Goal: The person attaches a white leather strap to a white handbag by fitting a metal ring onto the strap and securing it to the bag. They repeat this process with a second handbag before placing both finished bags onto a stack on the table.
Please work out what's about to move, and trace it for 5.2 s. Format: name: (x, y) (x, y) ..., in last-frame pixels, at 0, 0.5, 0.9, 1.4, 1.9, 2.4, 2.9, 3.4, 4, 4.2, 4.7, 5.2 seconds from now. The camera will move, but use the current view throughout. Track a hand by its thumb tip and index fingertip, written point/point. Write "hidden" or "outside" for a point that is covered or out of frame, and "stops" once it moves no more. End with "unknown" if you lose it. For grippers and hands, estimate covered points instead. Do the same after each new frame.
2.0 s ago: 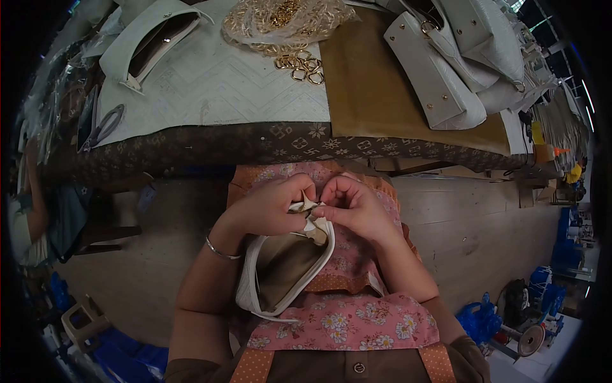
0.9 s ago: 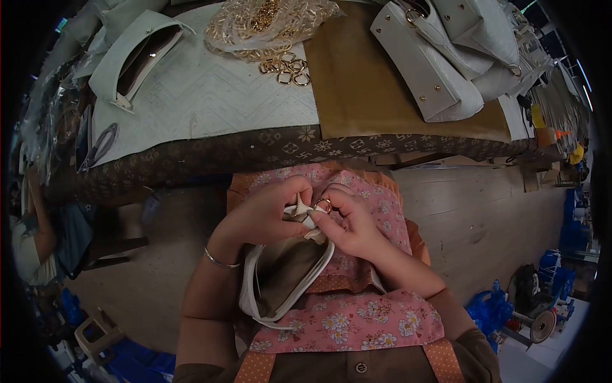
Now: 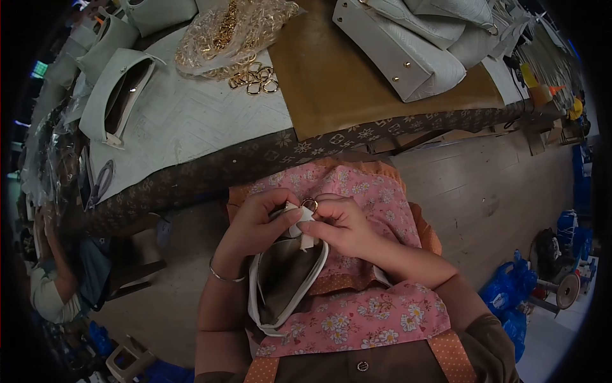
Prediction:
white leather handbag: (286, 273) (286, 245) (270, 243) (207, 254) (274, 291) (271, 270) (283, 273) (285, 279) (288, 282) (275, 274) stops
gold metal ring: (309, 205) (317, 183) (299, 195) (233, 310) (249, 344) (240, 321) (262, 337) (264, 336) (266, 338) (258, 338) (262, 328) (263, 327)
gold metal ring: hidden hidden hidden hidden hidden (244, 81) (280, 189) (293, 208) (289, 201) (292, 215) stops
left hand: (300, 214)/(299, 215) (269, 310)/(270, 265) (260, 294)/(240, 283) (173, 251)/(150, 223) (287, 241)/(296, 194) (258, 99)/(252, 94) (268, 187)/(269, 183) (294, 216)/(290, 197) (281, 192)/(293, 196) (268, 189)/(275, 172) (273, 224)/(286, 199) (280, 212)/(292, 198)
right hand: (305, 227)/(306, 228) (311, 208)/(318, 205) (308, 198)/(299, 181) (284, 312)/(263, 293) (299, 239)/(279, 221) (301, 210)/(307, 201) (293, 221)/(303, 203) (302, 218)/(310, 215) (297, 214)/(295, 210) (290, 236)/(295, 201) (308, 252)/(297, 223) (300, 214)/(293, 202)

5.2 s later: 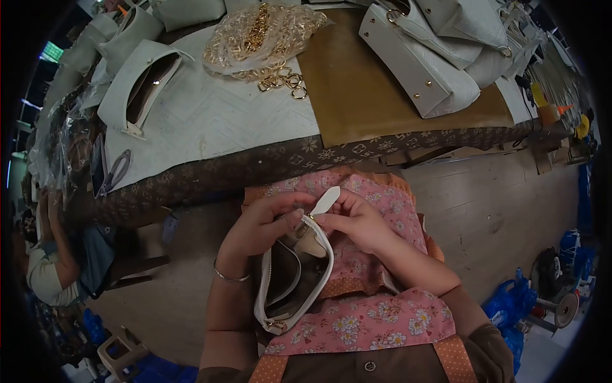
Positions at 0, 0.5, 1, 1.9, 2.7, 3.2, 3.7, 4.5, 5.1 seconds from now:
white leather handbag: (294, 275) (286, 278) (286, 276) (286, 276) (282, 276) (287, 275) (291, 274) (293, 286) (534, 46)
gold metal ring: (275, 326) (279, 322) (281, 321) (278, 327) (277, 323) (275, 323) (270, 324) (265, 334) hidden
gold metal ring: (313, 215) (304, 217) (304, 214) (309, 217) (314, 216) (319, 217) (317, 211) (322, 229) (403, 59)
left hand: (301, 214)/(313, 202) (305, 210)/(315, 198) (305, 208)/(317, 203) (299, 241)/(305, 214) (303, 243)/(301, 231) (304, 241)/(303, 229) (304, 218)/(308, 217) (305, 245)/(310, 231) (128, 138)/(114, 123)
right hand: (321, 217)/(314, 205) (317, 226)/(317, 218) (307, 221)/(313, 214) (315, 224)/(313, 226) (313, 224)/(317, 222) (312, 231)/(314, 223) (311, 239)/(314, 236) (324, 265)/(308, 224) (568, 140)/(576, 124)

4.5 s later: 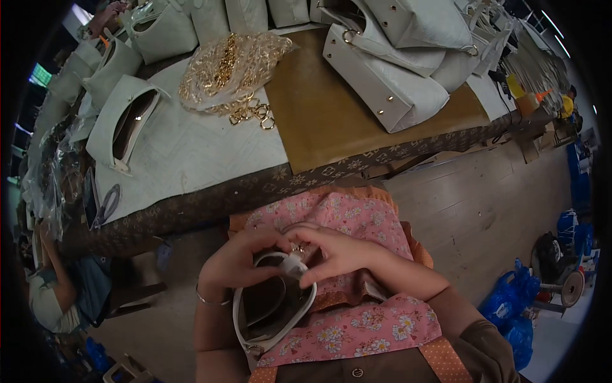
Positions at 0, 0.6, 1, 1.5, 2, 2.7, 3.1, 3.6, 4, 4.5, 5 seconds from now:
white leather handbag: (273, 304) (488, 42) outside (424, 10) stops
white leather handbag: (124, 123) (124, 123) (126, 121) (170, 265) (259, 289) (265, 296) (271, 299) (275, 302) (278, 299) (265, 295) (280, 291)
gold metal ring: (297, 251) (359, 79) (385, 1) outside stops
gold metal ring: hidden hidden hidden hidden hidden (232, 112) (260, 216) (265, 226) (279, 232) (284, 236) (290, 237)
left hand: (283, 266)/(286, 253) (116, 178)/(102, 164) (116, 151)/(104, 140) (120, 307)/(114, 288) (222, 277)/(231, 257) (234, 122)/(227, 125) (252, 222)/(251, 215) (262, 237)/(258, 220) (284, 242)/(280, 233) (249, 222)/(258, 207) (274, 236)/(285, 219)
right hand: (303, 283)/(285, 247) (538, 134)/(546, 114) (425, 32)/(410, 4) (299, 229)/(277, 176) (277, 228)/(265, 225) (283, 231)/(285, 221) (277, 245)/(283, 230) (282, 245)/(286, 240) (286, 236)/(294, 238) (281, 258)/(281, 230) (300, 273)/(286, 237)

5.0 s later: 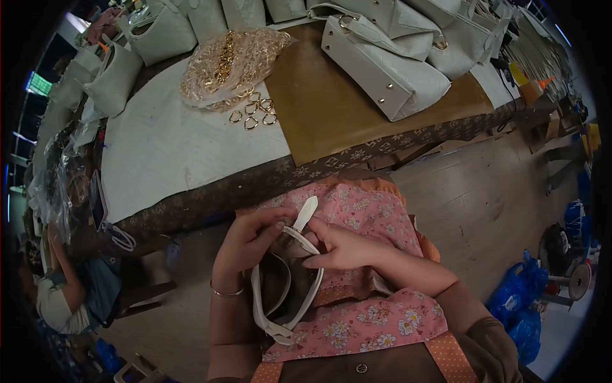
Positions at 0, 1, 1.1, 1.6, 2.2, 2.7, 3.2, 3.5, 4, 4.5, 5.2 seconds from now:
left hand: (279, 228)/(290, 211) (288, 223)/(295, 211) (287, 222)/(295, 208) (285, 221)/(295, 206) (288, 251)/(294, 217) (287, 252)/(286, 238) (285, 250)/(283, 236) (289, 251)/(284, 237) (288, 247)/(287, 230) (285, 226)/(290, 229) (285, 239)/(290, 231)
right hand: (306, 265)/(291, 229) (296, 237)/(301, 229) (295, 233)/(299, 226) (295, 235)/(300, 227) (300, 234)/(299, 238) (295, 234)/(299, 235) (293, 235)/(296, 235) (291, 237)/(295, 235) (290, 239)/(297, 236) (287, 250)/(286, 244) (298, 251)/(299, 240)

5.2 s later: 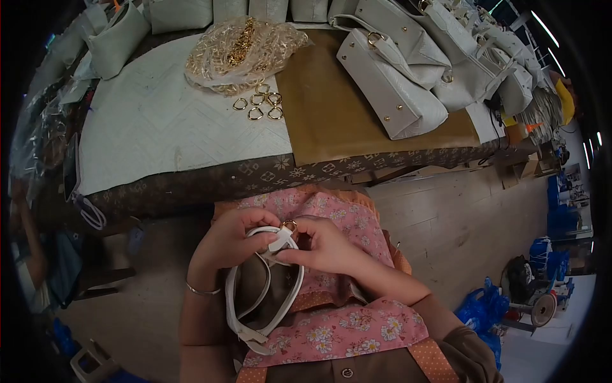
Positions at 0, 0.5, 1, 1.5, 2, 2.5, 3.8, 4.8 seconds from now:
white leather handbag: (264, 289) (265, 286) (264, 284) (260, 290) (229, 252) (199, 313) (263, 296) (264, 300)
gold metal ring: (289, 227) (290, 231) (289, 226) (295, 224) (282, 241) hidden hidden (253, 352)
gold metal ring: hidden hidden hidden hidden hidden hidden (253, 197) (273, 226)
left hand: (274, 238)/(280, 230) (277, 239)/(280, 233) (279, 234)/(279, 234) (280, 239)/(279, 221) (218, 280)/(191, 243) (174, 273)/(171, 242) (246, 198)/(254, 187) (270, 235)/(269, 225)
right hand: (284, 252)/(285, 241) (290, 255)/(285, 249) (283, 241)/(276, 238) (280, 241)/(278, 225) (281, 244)/(269, 222) (260, 292)/(237, 255) (268, 239)/(277, 223) (280, 231)/(283, 233)

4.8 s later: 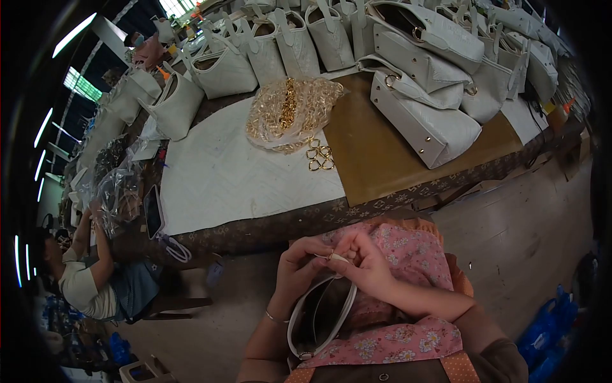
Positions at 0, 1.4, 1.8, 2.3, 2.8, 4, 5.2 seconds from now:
gold metal ring: (306, 355) (313, 337) (312, 343) stops
gold metal ring: (330, 257) (337, 258) (343, 257) (344, 260) (341, 260) (343, 261) (348, 259)
left hand: (329, 264)/(328, 256) (326, 270)/(330, 270) (325, 281)/(316, 268) (341, 282)/(321, 269) (337, 278)/(319, 268) (345, 290)/(325, 267) (334, 280)/(324, 268)
right hand: (335, 260)/(337, 261) (340, 289)/(331, 269) (350, 255)/(346, 246) (348, 260)/(348, 254) (346, 260)/(346, 255) (344, 266)/(347, 257) (347, 266)/(345, 267)

